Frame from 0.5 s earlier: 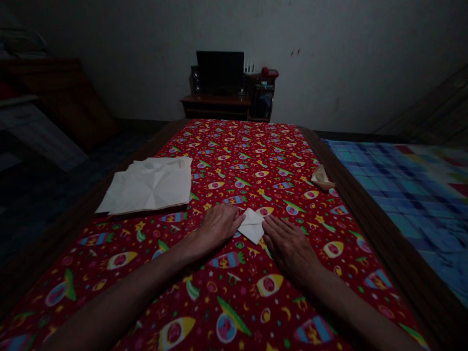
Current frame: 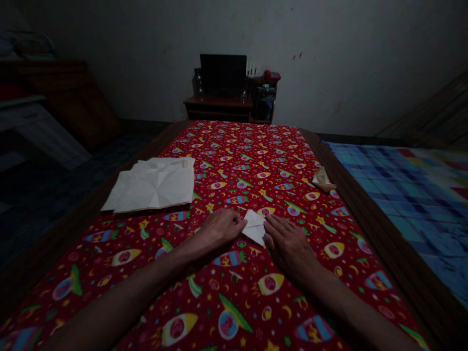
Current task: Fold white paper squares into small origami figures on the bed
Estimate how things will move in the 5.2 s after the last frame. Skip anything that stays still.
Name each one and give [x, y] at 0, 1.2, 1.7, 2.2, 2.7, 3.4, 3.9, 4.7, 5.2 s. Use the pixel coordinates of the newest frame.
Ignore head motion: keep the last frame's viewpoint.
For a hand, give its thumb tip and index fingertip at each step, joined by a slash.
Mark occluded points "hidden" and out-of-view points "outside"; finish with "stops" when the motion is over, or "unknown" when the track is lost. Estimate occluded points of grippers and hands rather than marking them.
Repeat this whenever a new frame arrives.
white origami paper boat: [254, 226] [250, 223] [251, 222] [251, 224] [250, 222] [248, 215] stops
left hand: [244, 222]/[237, 231] [246, 219]/[247, 211] [245, 233]/[243, 235] [246, 227]/[248, 221] [246, 236]/[243, 228] [240, 215]/[237, 222] [240, 218]/[240, 220] [238, 238]/[257, 221] [241, 240]/[257, 223]
right hand: [268, 236]/[262, 224] [264, 223]/[263, 217] [260, 236]/[254, 238] [267, 234]/[258, 237] [260, 244]/[253, 231] [261, 217]/[262, 223] [260, 216]/[264, 223] [261, 216]/[264, 223] [261, 217]/[262, 219]

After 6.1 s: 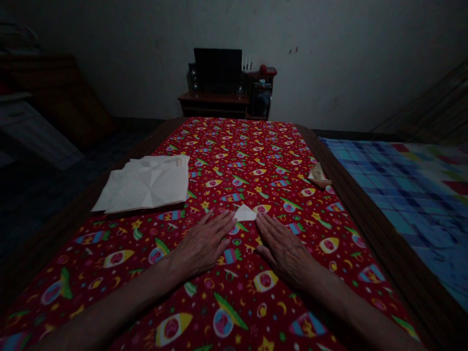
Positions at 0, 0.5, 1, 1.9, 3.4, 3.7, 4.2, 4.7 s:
left hand: [229, 241]/[239, 222] [225, 239]/[234, 223] [228, 225]/[236, 218] [247, 214]/[249, 219] [248, 218]/[248, 219] [247, 222]/[246, 227] [241, 223]/[243, 223] [238, 223]/[246, 220]
right hand: [259, 247]/[255, 221] [253, 236]/[251, 216] [252, 235]/[246, 219] [257, 230]/[250, 216] [255, 226]/[247, 222] [258, 222]/[257, 223] [258, 227]/[258, 225] [261, 226]/[256, 218]

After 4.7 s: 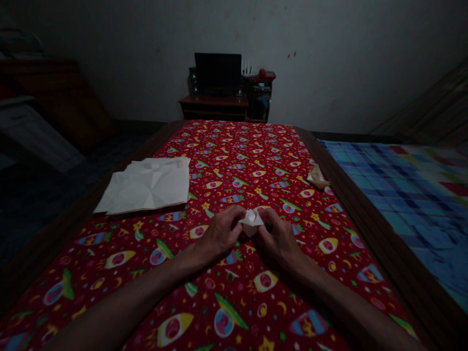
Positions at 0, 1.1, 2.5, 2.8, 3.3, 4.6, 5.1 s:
white origami paper boat: [251, 221] [250, 224] [251, 227] [250, 231] [250, 236] [247, 235] [250, 226]
left hand: [238, 224]/[246, 221] [242, 224]/[247, 226] [241, 227]/[252, 220] [243, 217]/[249, 215] [251, 222]/[245, 234] [247, 220]/[248, 217] [249, 224]/[242, 235]
right hand: [261, 226]/[256, 219] [261, 224]/[253, 217] [260, 227]/[256, 225] [262, 227]/[254, 225] [262, 227]/[251, 229] [249, 229]/[254, 235] [253, 221]/[257, 231]

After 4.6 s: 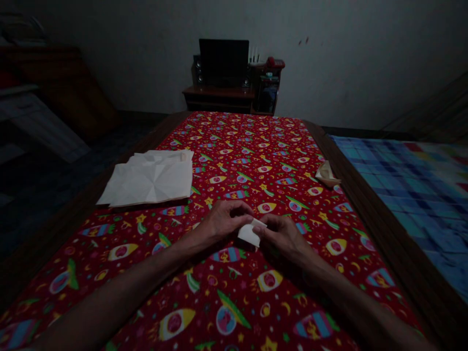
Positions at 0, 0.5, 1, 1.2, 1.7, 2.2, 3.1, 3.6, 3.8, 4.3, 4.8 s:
white origami paper boat: [252, 233] [254, 224] [254, 227] [257, 230] [257, 235] [255, 233] [256, 231] [255, 233] [254, 235] [253, 219] [255, 224]
left hand: [252, 217]/[253, 215] [254, 222]/[246, 232] [262, 241]/[254, 250] [259, 231]/[254, 242] [257, 223]/[253, 230] [258, 222]/[253, 226] [253, 218]/[250, 221] [254, 218]/[252, 221] [251, 218]/[249, 221] [237, 205]/[237, 208] [245, 224]/[253, 212]
right hand: [254, 227]/[258, 233] [258, 220]/[262, 230] [255, 222]/[258, 227] [257, 221]/[262, 231] [259, 219]/[261, 230] [258, 221]/[260, 229] [262, 219]/[260, 225] [261, 222]/[259, 228] [261, 222]/[258, 227] [275, 215]/[272, 219] [270, 227]/[266, 227]

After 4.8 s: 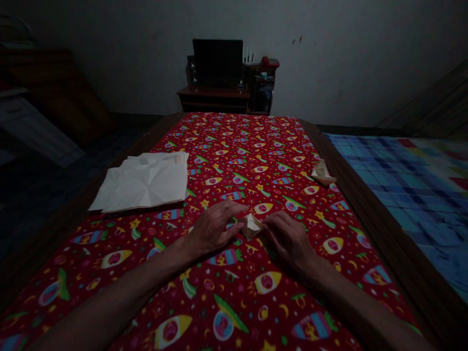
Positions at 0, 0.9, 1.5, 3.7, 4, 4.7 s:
left hand: [241, 225]/[249, 213] [241, 225]/[246, 225] [242, 224]/[245, 224] [244, 229]/[247, 228] stops
right hand: [267, 228]/[263, 228] [265, 233]/[260, 223] [255, 225]/[253, 230] unknown

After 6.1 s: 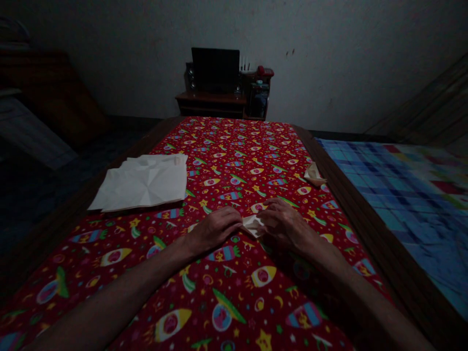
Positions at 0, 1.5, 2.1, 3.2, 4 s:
white origami paper boat: [253, 226] [331, 165] [320, 168] [315, 167] [316, 166]
left hand: [240, 226]/[243, 225] [233, 221]/[250, 208] [239, 226]/[251, 221] [239, 226]/[250, 225] [239, 226]/[248, 227]
right hand: [262, 228]/[258, 221] [340, 173]/[338, 178] [328, 174]/[327, 178] [324, 165]/[326, 168] [323, 163]/[326, 163]

